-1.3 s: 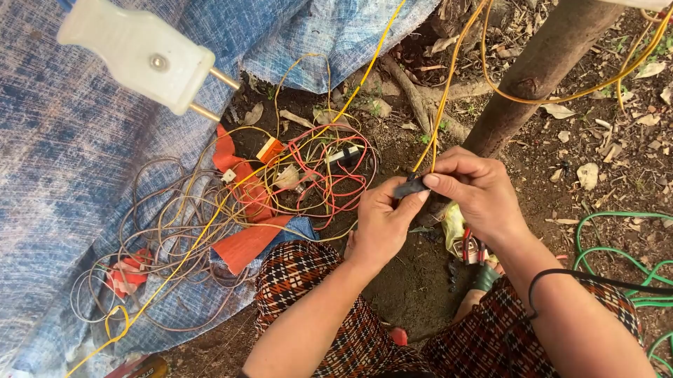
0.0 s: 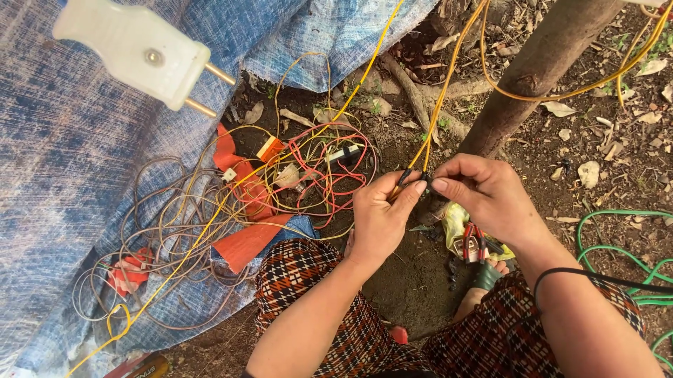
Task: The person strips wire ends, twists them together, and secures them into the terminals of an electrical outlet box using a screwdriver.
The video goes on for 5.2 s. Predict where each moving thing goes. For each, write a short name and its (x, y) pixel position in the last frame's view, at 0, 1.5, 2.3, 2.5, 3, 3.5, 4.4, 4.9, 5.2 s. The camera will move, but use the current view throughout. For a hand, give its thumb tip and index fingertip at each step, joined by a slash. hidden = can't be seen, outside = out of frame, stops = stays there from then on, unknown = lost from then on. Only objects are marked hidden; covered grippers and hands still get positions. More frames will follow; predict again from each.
yellow two-strand wire: (429, 140) (441, 149) (442, 147) (442, 150) (448, 140) (450, 144) (436, 140) (441, 134) (445, 132)
black electrical tape: (426, 178) (413, 188) (426, 178) (426, 185) (427, 177) (426, 179) (426, 184) (430, 182) (442, 191)
left hand: (421, 183)/(421, 179) (420, 203)/(422, 205) (428, 204)/(432, 202) (427, 199)/(431, 206) (425, 188)/(429, 202) (431, 204)/(422, 209) (418, 189)/(422, 188) (420, 179)/(428, 177) (424, 188)/(431, 187)
right hand: (442, 186)/(435, 187) (444, 196)/(429, 189) (438, 193)/(449, 165) (432, 189)/(437, 185) (430, 187)/(438, 187) (435, 188)/(441, 188) (438, 189)/(431, 189) (440, 185)/(437, 191) (447, 179)/(439, 174)

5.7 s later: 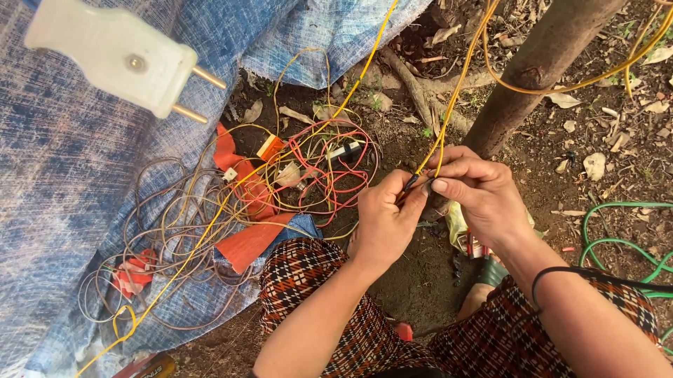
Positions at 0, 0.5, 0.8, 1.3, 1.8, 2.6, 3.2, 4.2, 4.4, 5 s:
yellow two-strand wire: (442, 136) (438, 144) (448, 145) (440, 134) (437, 133) (433, 129) (442, 127) (451, 126) (459, 128) (456, 135)
left hand: (425, 188)/(425, 192) (426, 190)/(424, 205) (435, 188)/(435, 178) (425, 182)/(426, 184) (417, 193)/(423, 190) (415, 190)/(423, 185) (426, 185)/(421, 172) (419, 177)/(427, 182) (429, 183)/(429, 190) (428, 190)/(426, 182)
right hand: (435, 183)/(434, 175) (433, 184)/(440, 186) (440, 180)/(446, 181) (442, 178)/(429, 171) (437, 181)/(436, 178) (435, 193)/(429, 182) (442, 186)/(434, 187) (464, 176)/(446, 179) (446, 183)/(438, 182) (440, 182)/(435, 188)

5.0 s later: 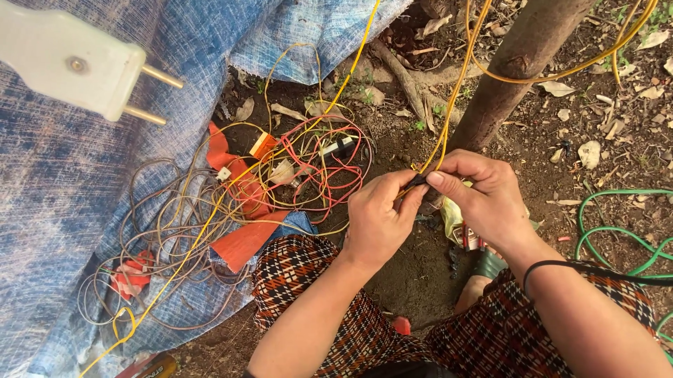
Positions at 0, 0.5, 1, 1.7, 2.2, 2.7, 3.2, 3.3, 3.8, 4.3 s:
yellow two-strand wire: (446, 128) (439, 132) (440, 123) (442, 142) (453, 142) (430, 130) (430, 124) (433, 121) (418, 123) (425, 111)
black electrical tape: (420, 180) (420, 181) (434, 185) (422, 184) (427, 184) (416, 167) (421, 173) (422, 171) (422, 170) (431, 177)
left hand: (418, 184)/(416, 176) (416, 186)/(421, 191) (417, 186)/(421, 191) (423, 200)/(421, 204) (429, 191)/(425, 179) (410, 173)/(416, 169) (413, 179)/(418, 183) (418, 174)/(422, 173) (419, 153)/(424, 154) (426, 158)/(429, 160)
right hand: (431, 176)/(426, 182) (435, 173)/(436, 191) (450, 173)/(446, 168) (432, 182)/(459, 156) (430, 178)/(438, 183) (432, 177)/(422, 160) (427, 179)/(424, 182) (427, 179)/(426, 186) (426, 179)/(425, 191) (441, 181)/(439, 196)

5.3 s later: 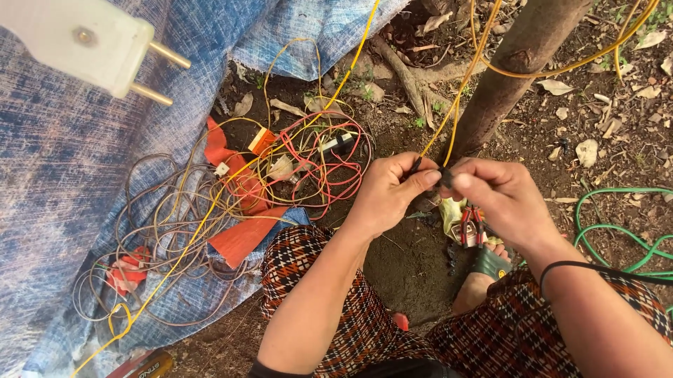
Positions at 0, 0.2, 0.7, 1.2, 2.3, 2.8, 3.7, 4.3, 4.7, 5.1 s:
yellow two-strand wire: (455, 105) (453, 105) (457, 111) (452, 114) (460, 108) (458, 110) (446, 114) (432, 110) (442, 117) (423, 110)
black electrical tape: (445, 176) (438, 177) (444, 182) (434, 175) (434, 167) (434, 174) (443, 168) (440, 166) hidden hidden
left hand: (434, 175)/(438, 177) (430, 177)/(436, 178) (436, 181)/(436, 187) (429, 188)/(430, 189) (426, 176)/(427, 173) (426, 183)/(429, 177) (443, 159)/(445, 161) (436, 146)/(437, 147) (459, 157)/(450, 155) (441, 143)/(436, 142)
right hand: (457, 177)/(446, 192) (456, 170)/(440, 166) (442, 179)/(437, 169) (432, 179)/(440, 176) (440, 174)/(437, 158) (435, 174)/(439, 179) (437, 178)/(444, 181) (443, 172)/(453, 176) (458, 160)/(457, 179) (470, 165)/(463, 158)

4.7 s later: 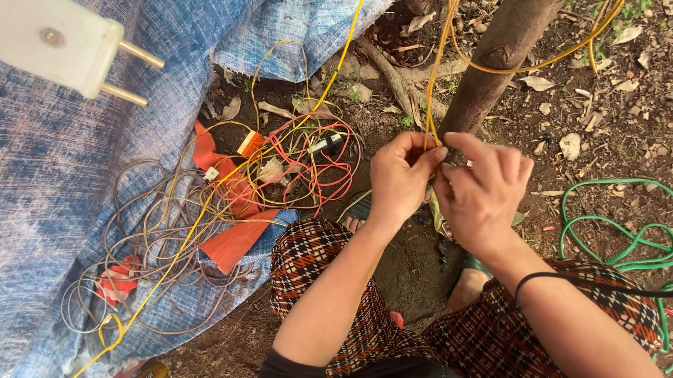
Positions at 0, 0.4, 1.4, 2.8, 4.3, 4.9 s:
yellow two-strand wire: (429, 113) (410, 107) (438, 116) (439, 128) (426, 126) (425, 122)
black electrical tape: hidden hidden hidden (449, 166) (435, 159) (435, 157)
left hand: (447, 153)/(439, 151) (429, 140)/(424, 139) (452, 154)/(445, 153) (452, 172)/(464, 159) (447, 162)/(454, 154) (444, 158)/(450, 148)
right hand: (445, 156)/(445, 175) (457, 160)/(451, 153) (450, 150)/(450, 165) (454, 172)/(444, 181) (441, 203)/(440, 201) (436, 198)/(436, 196)

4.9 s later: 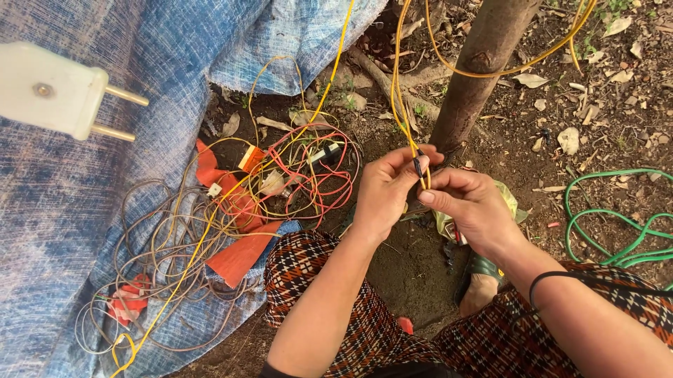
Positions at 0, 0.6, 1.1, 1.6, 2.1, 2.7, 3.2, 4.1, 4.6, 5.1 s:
yellow two-strand wire: (407, 128) (400, 142) (399, 140) (401, 139) (403, 136) (394, 133) (403, 132) (404, 131) (403, 127) (411, 116)
black electrical tape: (420, 161) (408, 174) (408, 172) (412, 170) (415, 168) (407, 159) (412, 167) (412, 163) (414, 162) (427, 142)
left hand: (428, 161)/(433, 151) (400, 183)/(405, 175) (396, 167)/(401, 178) (387, 164)/(403, 173) (404, 177)/(408, 173) (404, 171)/(411, 179) (406, 167)/(413, 171) (419, 176)/(424, 178) (409, 163)/(423, 149) (402, 166)/(414, 152)
right hand: (424, 200)/(424, 199) (408, 198)/(416, 201) (404, 208)/(405, 209) (407, 205)/(407, 210) (408, 198)/(401, 205) (414, 196)/(403, 203) (425, 194)/(410, 207) (423, 193)/(410, 205) (427, 190)/(412, 199) (448, 168)/(428, 175)

